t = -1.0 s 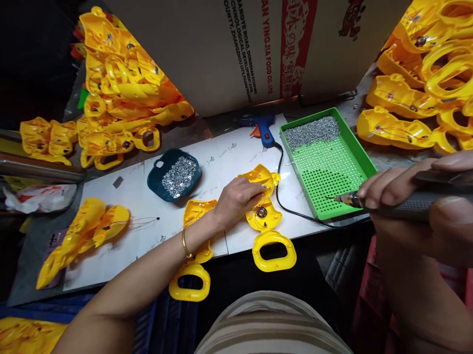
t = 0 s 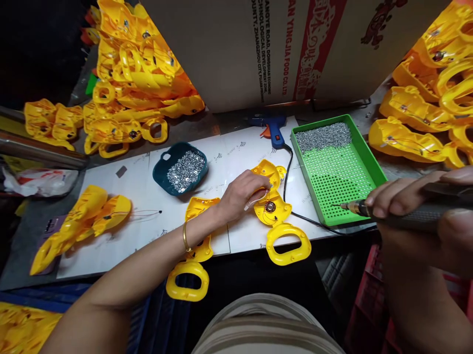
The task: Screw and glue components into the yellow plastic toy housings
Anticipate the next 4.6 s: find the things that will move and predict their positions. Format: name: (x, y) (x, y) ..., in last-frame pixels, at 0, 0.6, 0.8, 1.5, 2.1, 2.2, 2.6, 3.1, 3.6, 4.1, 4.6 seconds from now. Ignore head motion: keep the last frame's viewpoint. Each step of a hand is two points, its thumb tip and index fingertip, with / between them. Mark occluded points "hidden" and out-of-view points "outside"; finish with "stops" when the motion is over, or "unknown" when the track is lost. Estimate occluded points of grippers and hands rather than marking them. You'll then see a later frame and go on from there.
gray electric screwdriver: hidden (454, 213) (452, 213) (441, 225) (433, 234) stops
yellow toy housing with handle: (273, 207) (273, 208) (273, 208) (276, 210) (277, 213) (276, 214) (278, 214) (274, 215) (270, 208) (259, 214) (258, 212)
left hand: (267, 191)/(269, 190) (267, 189)/(270, 189) (267, 190)/(270, 191) (266, 191)/(271, 193) (267, 202)/(271, 201) (267, 201)/(271, 200) (260, 195)/(273, 193) (273, 191)/(279, 175) (269, 191)/(272, 184) stops

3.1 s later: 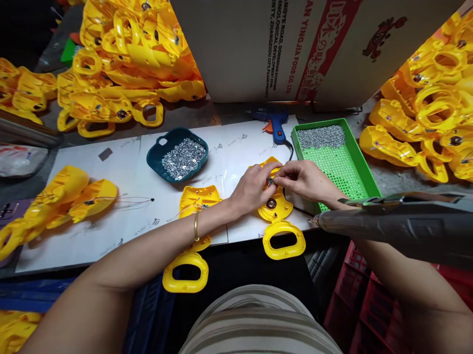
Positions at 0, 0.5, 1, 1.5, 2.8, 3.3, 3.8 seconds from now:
gray electric screwdriver: (410, 224) (410, 224) (410, 224) (410, 224) outside outside outside
yellow toy housing with handle: (275, 206) (271, 199) (258, 205) (258, 203) stops
left hand: (274, 184)/(281, 168) (271, 182)/(274, 177) (267, 186)/(269, 179) stops
right hand: (276, 181)/(278, 186) (281, 180)/(275, 172) (286, 187)/(281, 188) (286, 188)/(281, 189) (404, 160)/(413, 144) (397, 140)/(398, 134) (396, 140)/(394, 138)

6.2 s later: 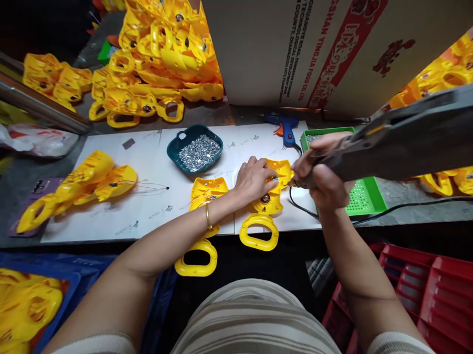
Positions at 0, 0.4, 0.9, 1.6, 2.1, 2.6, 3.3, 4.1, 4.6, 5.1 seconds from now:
gray electric screwdriver: (395, 143) (393, 203) (394, 222) (403, 249) (404, 244) (381, 243) (367, 234) (370, 194) (360, 187) (367, 203)
yellow toy housing with handle: (203, 222) (206, 223) (239, 204) stops
small silver screw: hidden hidden hidden hidden (196, 149) (270, 221) (278, 227) hidden hidden hidden
left hand: (275, 181)/(275, 178) (234, 222)/(243, 191) (253, 216)/(251, 175) (206, 155)/(206, 153) (197, 148)/(195, 144) (270, 225)/(273, 213) (275, 234)/(278, 214) (277, 246)/(276, 216) (276, 250)/(274, 215) (283, 256)/(281, 219)
right hand: (309, 169)/(310, 148) (372, 210)/(372, 184) (371, 230)/(376, 206) (372, 258)/(366, 228) (357, 254)/(346, 222) (394, 256)/(369, 216) (345, 240)/(323, 207) (308, 195)/(312, 177) (297, 197)/(299, 185) unknown

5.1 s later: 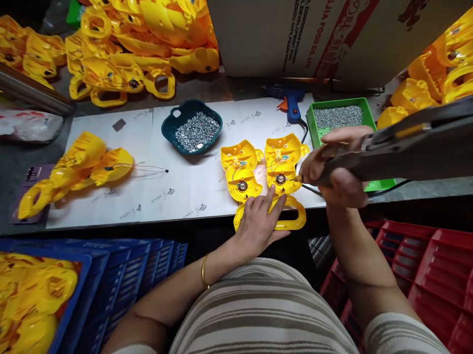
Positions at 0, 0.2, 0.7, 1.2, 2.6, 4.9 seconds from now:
gray electric screwdriver: (396, 167) (403, 174) (401, 180) (398, 183) (368, 194) (357, 151)
small silver screw: hidden hidden hidden (209, 134) (276, 201) hidden
left hand: (288, 233)/(286, 198) (256, 187)/(255, 166) (206, 141)/(205, 137) (207, 136)/(203, 132) (274, 204)/(279, 202) (286, 229)/(294, 208)

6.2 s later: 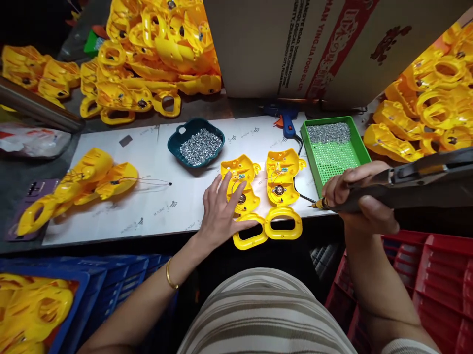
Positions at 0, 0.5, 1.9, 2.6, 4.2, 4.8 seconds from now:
gray electric screwdriver: (410, 185) (467, 261) (382, 208) (344, 204) hidden (340, 188)
left hand: (258, 222)/(249, 187) (207, 148)/(203, 140) (274, 216)/(277, 215) (267, 221)/(270, 217) (261, 214)/(241, 185) (211, 152)/(209, 149)
right hand: (360, 201)/(353, 181) (396, 266)/(384, 234) (377, 225)/(356, 198) (333, 228)/(311, 196) unknown

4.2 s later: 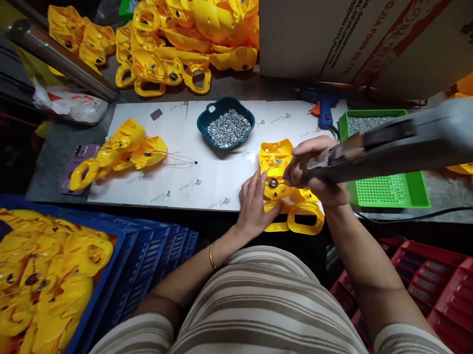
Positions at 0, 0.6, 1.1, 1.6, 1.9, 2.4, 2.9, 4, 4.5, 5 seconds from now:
gray electric screwdriver: hidden (412, 193) (398, 191) (392, 198) (394, 197) (394, 204) (390, 197) (360, 163) (359, 162) (437, 167)
small silver screw: hidden hidden (274, 180) (284, 199) (284, 201) (281, 201) (285, 203) hidden hidden hidden
left hand: (283, 204)/(266, 173) (236, 135)/(233, 131) (270, 182)/(275, 175) (281, 202)/(284, 196) (283, 204)/(286, 198) (280, 207)/(285, 203) (282, 208)/(289, 204) (277, 200)/(259, 168) (279, 198)/(258, 167) (274, 197)/(260, 167)

